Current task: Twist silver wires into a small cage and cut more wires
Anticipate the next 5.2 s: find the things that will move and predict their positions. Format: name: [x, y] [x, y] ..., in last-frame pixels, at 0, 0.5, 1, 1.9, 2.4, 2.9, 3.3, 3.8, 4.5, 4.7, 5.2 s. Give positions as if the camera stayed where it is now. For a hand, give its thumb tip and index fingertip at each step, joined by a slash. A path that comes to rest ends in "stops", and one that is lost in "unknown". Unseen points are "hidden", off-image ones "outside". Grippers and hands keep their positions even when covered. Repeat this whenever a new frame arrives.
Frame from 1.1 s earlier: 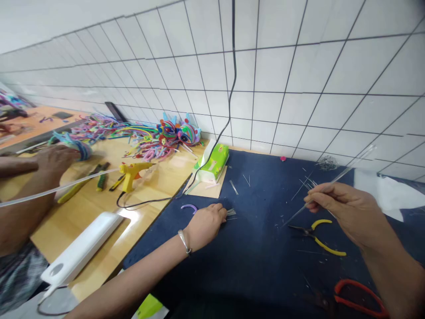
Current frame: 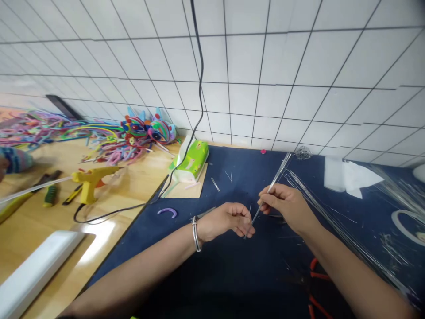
bundle of long silver wires: [268, 192] [264, 196] [261, 195] [255, 194] [260, 194] [258, 198] [255, 200] [251, 201] [255, 208] [257, 208] [260, 212]
red-handled scissors: [315, 285] [315, 285] [315, 285] [315, 285] [315, 285] [315, 285] [315, 285] [315, 285] [322, 304] [320, 316] [291, 280]
left hand: [250, 227]/[251, 225] [256, 231]/[258, 231] [240, 209]/[244, 210] [253, 225]/[253, 225] [253, 228]/[252, 230] [252, 227]/[253, 227] [250, 228]/[250, 224] [248, 229]/[247, 226] [249, 236]/[250, 235] [249, 236]/[251, 234] [251, 238]/[252, 234]
right hand: [264, 196]/[261, 196] [261, 198]/[259, 200] [267, 199]/[261, 195] [259, 207]/[252, 205] [257, 207]/[257, 213] [254, 206]/[256, 215] [251, 209]/[252, 216] [314, 264]/[308, 256] [345, 314]/[315, 278] outside/[310, 284] [282, 287]/[271, 265]

